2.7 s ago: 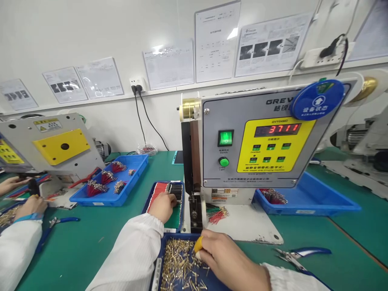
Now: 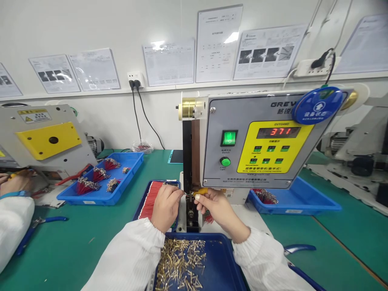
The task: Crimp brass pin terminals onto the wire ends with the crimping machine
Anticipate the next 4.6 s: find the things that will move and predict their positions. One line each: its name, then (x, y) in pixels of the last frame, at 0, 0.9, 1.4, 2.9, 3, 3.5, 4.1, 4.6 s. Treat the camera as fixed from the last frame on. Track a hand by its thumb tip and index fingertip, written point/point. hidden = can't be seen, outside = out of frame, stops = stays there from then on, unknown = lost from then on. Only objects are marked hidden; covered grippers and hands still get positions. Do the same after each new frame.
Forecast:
brass pin terminal: (192, 195) (192, 195) (192, 195) (192, 195) (192, 195) (205, 201) (219, 204) hidden
small bunch of short wires: (184, 193) (184, 194) (185, 194) (185, 194) (185, 194) (206, 207) (214, 208) hidden
left hand: (179, 194)/(184, 193) (179, 194)/(185, 193) (180, 195)/(185, 194) (181, 196)/(185, 194) (181, 195)/(185, 194) (174, 191)/(177, 189) stops
right hand: (194, 194)/(197, 201) (195, 194)/(197, 199) (195, 193)/(198, 200) (195, 194)/(197, 200) (195, 193)/(197, 200) (207, 194)/(209, 200) (221, 204)/(221, 208) (198, 255)/(201, 256)

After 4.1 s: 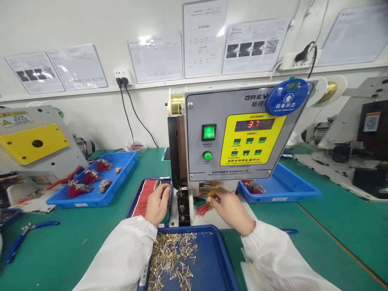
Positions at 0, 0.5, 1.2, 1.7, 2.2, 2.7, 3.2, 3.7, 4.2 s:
left hand: (169, 188)/(171, 188) (170, 188)/(171, 187) (144, 189)/(147, 191) (151, 187)/(155, 187) (161, 198)/(164, 201) (162, 198)/(165, 202) (162, 197)/(164, 200) (163, 189)/(165, 191) (163, 189)/(165, 191)
right hand: (211, 197)/(212, 201) (190, 248)/(192, 248) (190, 242)/(192, 246) (190, 235)/(191, 242) (190, 234)/(189, 238) (190, 234)/(188, 238) (188, 240)/(188, 245) (185, 250)/(189, 252) (187, 246)/(190, 248)

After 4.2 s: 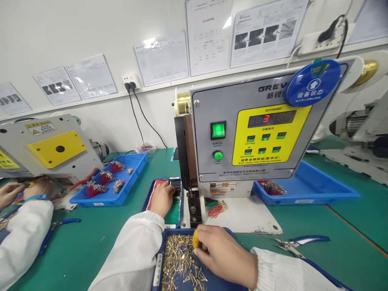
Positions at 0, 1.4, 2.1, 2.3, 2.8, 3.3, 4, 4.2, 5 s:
brass pin terminal: hidden (192, 215) (192, 192) stops
small bunch of short wires: hidden hidden hidden (177, 187) (184, 190) stops
left hand: (173, 190)/(175, 191) (172, 189)/(174, 193) (172, 188)/(174, 192) (175, 188)/(179, 190) (178, 192)/(184, 191) stops
right hand: (200, 248)/(202, 251) (194, 215)/(190, 211) (196, 192)/(197, 197) stops

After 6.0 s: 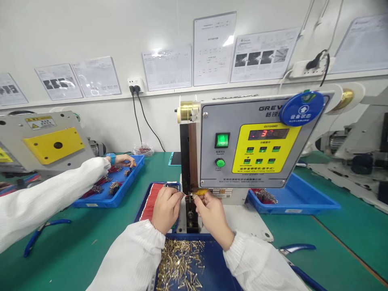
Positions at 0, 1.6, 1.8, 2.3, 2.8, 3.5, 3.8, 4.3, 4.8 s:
blue-handled cutting pliers: (289, 254) (289, 254) (289, 254) (289, 254) (289, 254) (289, 254) (289, 254) (272, 245) (294, 241)
short red wire: hidden hidden hidden hidden hidden hidden hidden (184, 211) (190, 220)
left hand: (180, 196)/(184, 196) (151, 197)/(155, 199) (151, 198)/(156, 200) (153, 198)/(157, 198) (154, 193)/(157, 195) (140, 248)/(149, 247) (141, 245)/(147, 246) (187, 210)/(188, 215) (195, 217)/(197, 224)
right hand: (195, 194)/(196, 200) (201, 265)/(197, 258) (203, 254)/(200, 256) (196, 269)/(195, 267) (205, 257)/(202, 260) (200, 244)/(200, 253) (198, 252)/(197, 256) (263, 242)/(271, 249) (287, 242)/(287, 239)

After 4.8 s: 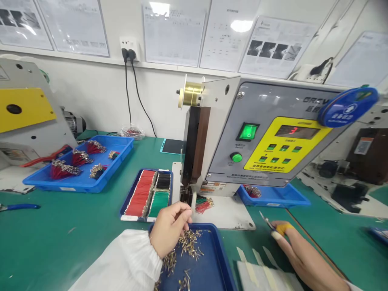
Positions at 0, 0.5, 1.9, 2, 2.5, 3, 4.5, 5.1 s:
blue-handled cutting pliers: (276, 230) (204, 216) (252, 236) (263, 242) (278, 240) stops
short red wire: (186, 212) (188, 207) (186, 209) (184, 209) (185, 207) (181, 203) (183, 203) (176, 193)
left hand: (192, 209)/(192, 215) (191, 207)/(191, 213) (187, 206)/(189, 213) (186, 205)/(189, 213) (184, 206)/(186, 208) (179, 198)/(179, 200) (181, 202)/(183, 204) (177, 193)/(178, 195)
right hand: (272, 233)/(270, 229) (204, 216)/(200, 214) (251, 240)/(261, 249) (269, 245)/(278, 256) (197, 260)/(200, 246) (187, 257)/(188, 242) (206, 235)/(208, 238) (201, 239)/(205, 242)

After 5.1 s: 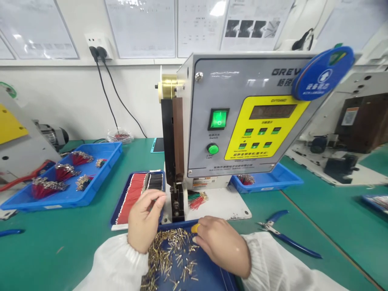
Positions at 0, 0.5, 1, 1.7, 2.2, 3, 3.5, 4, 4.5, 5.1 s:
brass pin terminal: hidden hidden hidden hidden (189, 235) (175, 213) (178, 197) (181, 185) (176, 186) (178, 186)
short red wire: (162, 196) (149, 180) hidden hidden hidden hidden hidden hidden (168, 186) (168, 185)
left hand: (163, 196)/(165, 197) (148, 183)/(152, 186) (151, 194)/(155, 198) (152, 192)/(155, 194) (152, 183)/(153, 188) (158, 183)/(161, 186) unknown
right hand: (196, 239)/(200, 241) (198, 234)/(193, 238) (197, 236)/(196, 243) (197, 237)/(194, 242) (190, 237)/(197, 240) (178, 219)/(173, 209) unknown

